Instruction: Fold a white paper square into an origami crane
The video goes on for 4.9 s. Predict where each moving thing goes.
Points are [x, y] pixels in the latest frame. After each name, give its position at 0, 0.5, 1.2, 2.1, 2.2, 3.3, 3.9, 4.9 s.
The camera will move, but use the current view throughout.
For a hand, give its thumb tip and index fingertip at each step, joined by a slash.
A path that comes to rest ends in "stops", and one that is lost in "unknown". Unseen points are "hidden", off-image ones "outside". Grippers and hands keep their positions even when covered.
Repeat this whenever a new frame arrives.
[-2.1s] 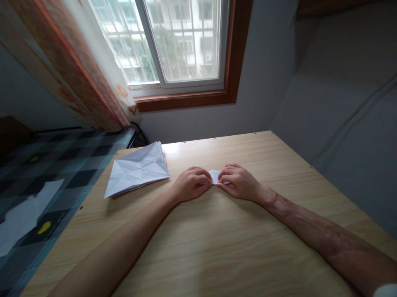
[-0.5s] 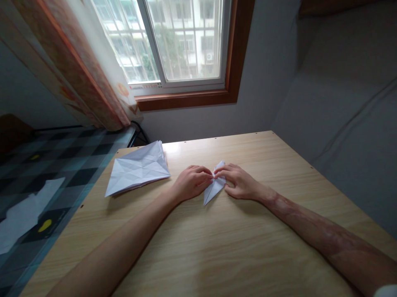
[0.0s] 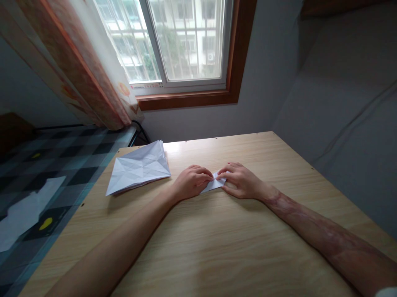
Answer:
right hand: [223, 187]/[217, 181] [221, 183]/[220, 184] [221, 180]/[220, 182] [223, 185]/[218, 183] [223, 184]/[218, 184] [221, 180]/[217, 181] stops

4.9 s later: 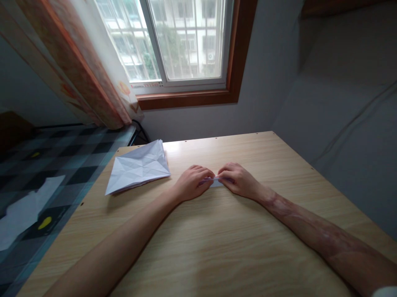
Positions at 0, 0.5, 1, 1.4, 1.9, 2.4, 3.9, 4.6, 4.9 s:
small folded white origami paper: [216, 182] [216, 183] [215, 179] [215, 178] [216, 177] [216, 177] [211, 166] [215, 178] [215, 177]
left hand: [213, 182]/[215, 181] [215, 183]/[215, 183] [219, 182]/[215, 181] [218, 180]/[217, 177] [219, 181]/[218, 177] [221, 180]/[219, 180] [211, 167]/[207, 170] [217, 176]/[213, 179] [219, 179]/[218, 180]
right hand: [220, 180]/[217, 181] [219, 181]/[219, 182] [221, 180]/[218, 182] [221, 179]/[218, 181] [222, 179]/[217, 180] [222, 179]/[217, 181] [223, 169]/[226, 170] [218, 174]/[218, 177] [216, 177]/[217, 178]

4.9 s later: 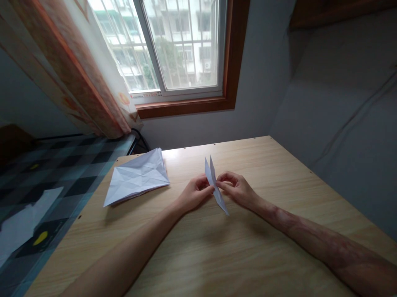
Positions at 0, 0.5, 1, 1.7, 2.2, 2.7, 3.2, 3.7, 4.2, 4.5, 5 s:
small folded white origami paper: [215, 185] [215, 190] [216, 189] [216, 190] [215, 198] [214, 204] [218, 207] [222, 180] [222, 176] [222, 177] [219, 186]
left hand: [219, 187]/[218, 187] [219, 187]/[214, 186] [217, 184]/[211, 184] [216, 179]/[214, 181] [218, 183]/[217, 187] [217, 182]/[212, 190] [211, 176]/[210, 181] [218, 181]/[218, 179] [225, 193]/[224, 185] [219, 183]/[223, 190] [220, 182]/[221, 191]
right hand: [216, 184]/[218, 185] [215, 187]/[214, 186] [216, 186]/[218, 182] [216, 183]/[217, 172] [215, 190]/[211, 190] [214, 193]/[214, 199] [213, 200]/[217, 205] [221, 176]/[220, 174] [222, 175]/[225, 176] [220, 176]/[223, 177] [218, 183]/[220, 186]

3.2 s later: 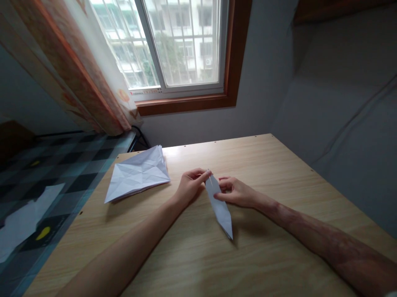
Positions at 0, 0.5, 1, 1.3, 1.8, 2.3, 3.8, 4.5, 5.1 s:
small folded white origami paper: [218, 204] [222, 177] [222, 174] [223, 174] [219, 183] [219, 187] [209, 181] [212, 184] [219, 188]
left hand: [212, 173]/[211, 178] [218, 178]/[218, 176] [225, 190]/[224, 182] [220, 180]/[224, 188] [220, 179]/[221, 189] [221, 183]/[218, 190] [215, 174]/[211, 182] [215, 175]/[212, 178] [219, 180]/[221, 186]
right hand: [214, 197]/[217, 202] [222, 173]/[221, 172] [222, 172]/[225, 173] [221, 173]/[224, 175] [218, 180]/[220, 184] [219, 177]/[221, 180] [225, 175]/[229, 165] [217, 190]/[211, 187] [218, 182]/[220, 186]

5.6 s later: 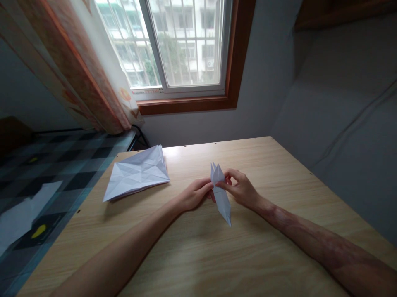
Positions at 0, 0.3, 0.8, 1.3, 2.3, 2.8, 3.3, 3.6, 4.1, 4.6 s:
small folded white origami paper: [220, 192] [219, 194] [219, 196] [215, 197] [218, 182] [217, 176] [216, 183] [220, 173] [209, 176] [216, 182]
left hand: [218, 183]/[221, 191] [216, 183]/[219, 191] [220, 190]/[225, 189] [219, 186]/[219, 192] [219, 183]/[216, 190] [221, 187]/[219, 191] [220, 188]/[220, 198] [213, 178]/[211, 174] [214, 176]/[212, 178] [217, 180]/[216, 183]
right hand: [216, 183]/[222, 185] [215, 186]/[221, 188] [217, 184]/[222, 182] [219, 179]/[222, 186] [225, 171]/[225, 178] [219, 179]/[219, 181] [222, 174]/[223, 181] [228, 169]/[229, 175] [218, 191]/[209, 188] [217, 181]/[217, 180]

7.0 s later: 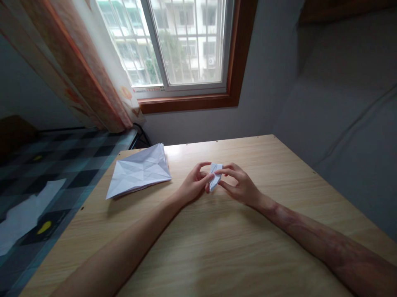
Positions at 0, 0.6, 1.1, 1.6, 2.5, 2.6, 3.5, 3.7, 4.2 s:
small folded white origami paper: [215, 176] [217, 181] [213, 186] [220, 173] [221, 175] [221, 175] [219, 170] stops
left hand: [215, 175]/[214, 166] [217, 179]/[217, 179] [213, 172]/[214, 179] [220, 180]/[219, 180] [217, 180]/[215, 179] [217, 180]/[215, 178] [216, 179]/[217, 173] [215, 178]/[215, 172] [217, 179]/[213, 175]
right hand: [220, 181]/[215, 174] [220, 180]/[218, 183] [216, 188]/[221, 193] [226, 171]/[223, 167] [226, 172]/[225, 161] [226, 173]/[225, 161] [226, 172]/[224, 163] [225, 172]/[223, 168] [218, 182]/[215, 180]

